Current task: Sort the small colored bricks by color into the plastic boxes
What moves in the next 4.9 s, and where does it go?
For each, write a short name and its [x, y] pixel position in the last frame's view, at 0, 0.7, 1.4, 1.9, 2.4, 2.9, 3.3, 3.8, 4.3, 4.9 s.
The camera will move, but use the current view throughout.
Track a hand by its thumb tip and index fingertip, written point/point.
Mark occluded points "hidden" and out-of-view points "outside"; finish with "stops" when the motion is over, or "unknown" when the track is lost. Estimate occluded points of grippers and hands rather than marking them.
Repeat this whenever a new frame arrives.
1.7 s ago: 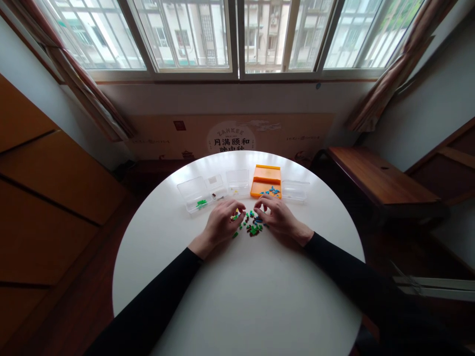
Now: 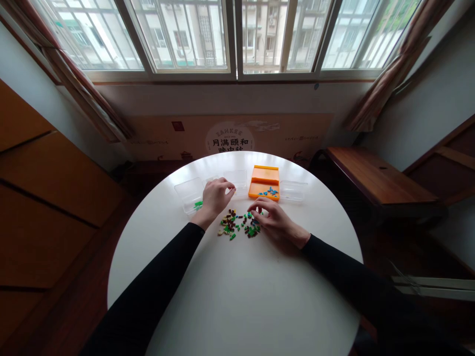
left hand: [234, 188]/[234, 191] [234, 204]/[234, 207] [232, 213]/[235, 212] [233, 213]/[235, 213] [232, 211]/[233, 211] [233, 212]/[233, 214] [234, 211]/[234, 213] [235, 212]/[235, 214] [243, 215]/[241, 217] [243, 215]/[242, 217]

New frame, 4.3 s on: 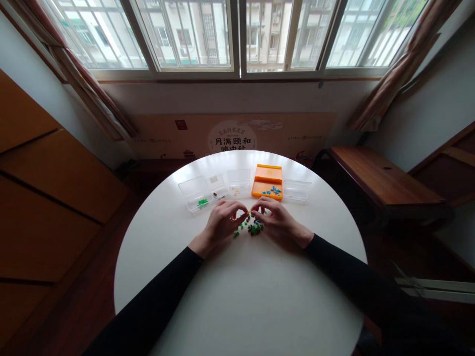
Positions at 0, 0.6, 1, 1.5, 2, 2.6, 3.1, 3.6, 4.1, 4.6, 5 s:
small yellow brick: [249, 213] [250, 212] [235, 189] hidden hidden hidden hidden hidden hidden hidden hidden
left hand: [248, 213]/[246, 215] [247, 213]/[247, 215] [233, 189]/[233, 191] [234, 190]/[234, 192] [231, 211]/[235, 213] [233, 208]/[235, 209] [229, 206]/[231, 208] [231, 206]/[230, 209] [248, 207]/[246, 213] [251, 208]/[250, 215] [252, 209]/[251, 213]

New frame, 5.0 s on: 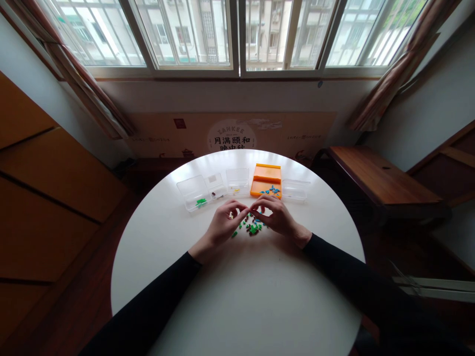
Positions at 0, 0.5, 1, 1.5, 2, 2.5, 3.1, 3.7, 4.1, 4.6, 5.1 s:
small yellow brick: [249, 210] [249, 209] [244, 202] [237, 188] hidden hidden hidden hidden hidden hidden hidden
left hand: [251, 210]/[250, 213] [249, 209]/[248, 209] [243, 202]/[243, 203] [236, 186]/[237, 189] [233, 184]/[233, 188] [231, 185]/[232, 189] [229, 190]/[231, 193] [223, 214]/[228, 212] [223, 214]/[228, 214] [226, 213]/[226, 215] [238, 213]/[237, 213]

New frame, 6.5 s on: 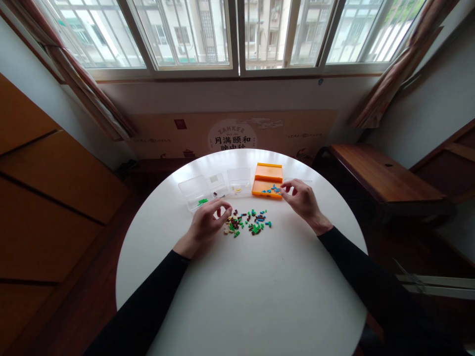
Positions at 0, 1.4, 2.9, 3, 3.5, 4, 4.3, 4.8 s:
small tan brick: hidden hidden hidden hidden [232, 218] [230, 187] [233, 184] hidden
left hand: [231, 209]/[231, 212] [226, 214]/[229, 214] [228, 224]/[228, 226] [228, 224]/[228, 226] [230, 220]/[230, 222] [229, 186]/[228, 188] [232, 183]/[232, 186] [228, 194]/[229, 197]
right hand: [281, 189]/[281, 189] [266, 209]/[264, 212] [264, 211]/[263, 215] stops

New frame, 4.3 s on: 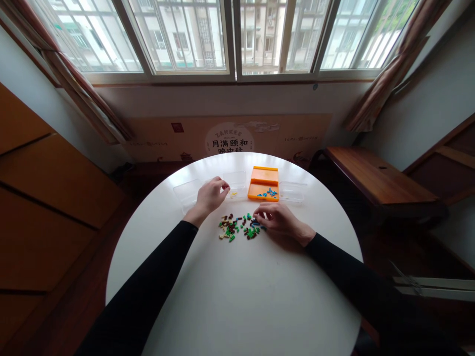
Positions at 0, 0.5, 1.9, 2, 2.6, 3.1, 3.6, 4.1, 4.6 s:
left hand: [228, 188]/[228, 191] [223, 199]/[224, 202] [225, 225]/[230, 224] [225, 225]/[230, 224] [225, 226]/[232, 223] [221, 227]/[228, 225] [220, 228]/[225, 227] [225, 228]/[228, 227] [241, 226]/[240, 224]
right hand: [256, 217]/[256, 220] [255, 217]/[256, 221] [255, 220]/[255, 220] [255, 222]/[254, 219] [254, 221]/[251, 220] [255, 224]/[251, 222] [250, 234]/[248, 232] [251, 232]/[250, 234] [248, 223]/[249, 222]

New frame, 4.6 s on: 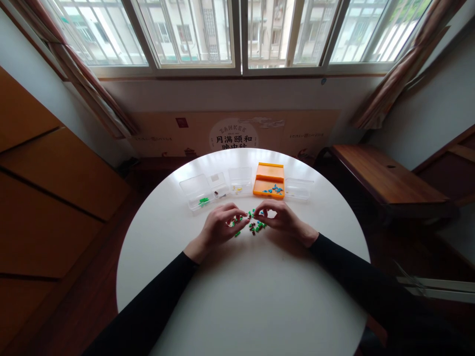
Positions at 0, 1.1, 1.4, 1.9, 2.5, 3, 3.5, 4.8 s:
small green brick: [249, 217] [204, 199] [204, 200] hidden hidden hidden hidden hidden
small beige brick: hidden hidden hidden hidden hidden [226, 221] [228, 201] [235, 187]
left hand: [248, 220]/[246, 219] [201, 197]/[200, 200] [200, 199]/[199, 203] [217, 201]/[217, 205] [228, 226]/[231, 227] [229, 223]/[228, 226] [227, 202]/[226, 203] [233, 188]/[231, 189]
right hand: [255, 217]/[256, 217] [260, 225]/[257, 226] [264, 225]/[260, 225] [258, 226]/[257, 227] [257, 225]/[257, 226] [257, 225]/[256, 227] [257, 223]/[255, 224] [258, 223]/[255, 223]

